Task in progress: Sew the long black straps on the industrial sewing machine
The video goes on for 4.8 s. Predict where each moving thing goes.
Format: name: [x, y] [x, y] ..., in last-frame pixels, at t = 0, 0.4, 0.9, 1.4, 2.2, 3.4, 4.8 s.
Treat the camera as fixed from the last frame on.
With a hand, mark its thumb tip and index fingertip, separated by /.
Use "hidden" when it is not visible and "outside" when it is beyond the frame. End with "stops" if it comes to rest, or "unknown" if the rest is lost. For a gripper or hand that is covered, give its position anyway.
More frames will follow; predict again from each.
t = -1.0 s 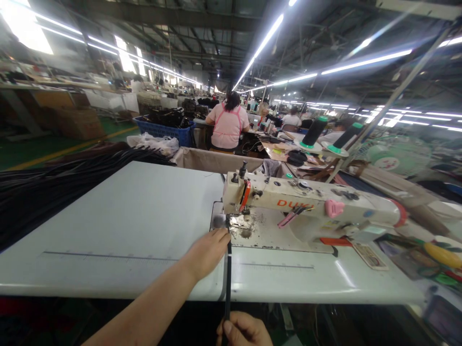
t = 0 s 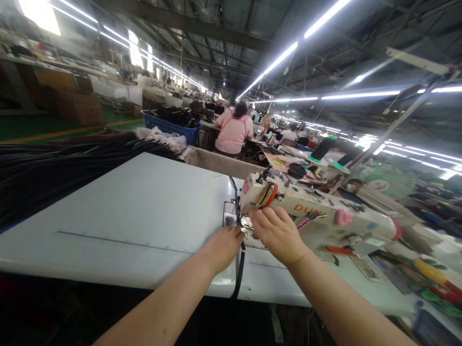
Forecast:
long black strap: [243, 253] [239, 247] [236, 244] [237, 244] [261, 255] [249, 252] [249, 252]
left hand: [237, 241]/[241, 241] [237, 238]/[244, 233] [233, 235]/[243, 218] [233, 236]/[242, 219] [227, 236]/[238, 236] [237, 241]/[239, 239] [270, 268]/[272, 269]
right hand: [255, 218]/[248, 217] [254, 214]/[248, 216] [256, 220]/[247, 215] [257, 224]/[246, 219] [280, 252]/[276, 247] [272, 261]/[269, 254] [271, 253]/[268, 249]

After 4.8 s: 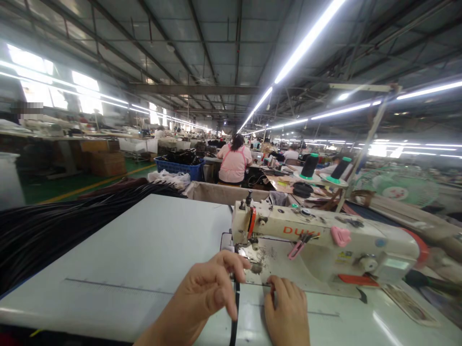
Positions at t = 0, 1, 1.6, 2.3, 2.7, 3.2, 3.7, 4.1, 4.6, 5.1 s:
left hand: [227, 292]/[233, 294] [183, 253]/[179, 223] [189, 232]/[197, 212] [159, 232]/[175, 213] [147, 235]/[165, 215] [145, 239]/[169, 218] [151, 240]/[172, 219] [151, 239]/[169, 218] [148, 238]/[162, 220] [148, 241]/[159, 225]
right hand: [273, 288]/[268, 283] [273, 293]/[267, 281] [209, 307]/[224, 260] [144, 327]/[174, 259] [128, 336]/[161, 262] [182, 291]/[181, 262] [191, 300]/[187, 270] [192, 298]/[193, 277] [142, 345]/[143, 297] outside/[186, 299]

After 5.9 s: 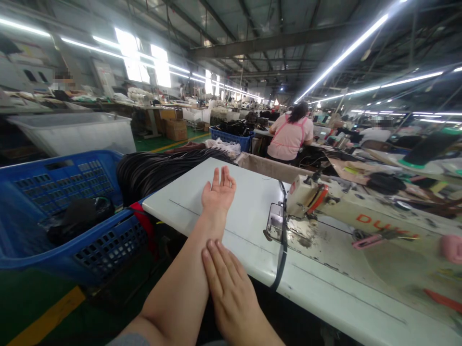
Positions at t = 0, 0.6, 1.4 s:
left hand: [209, 183]/[216, 170] [265, 199]/[274, 194] [252, 225]/[249, 228]
right hand: [231, 275]/[214, 246] [290, 224]/[275, 209] [245, 308]/[238, 301]

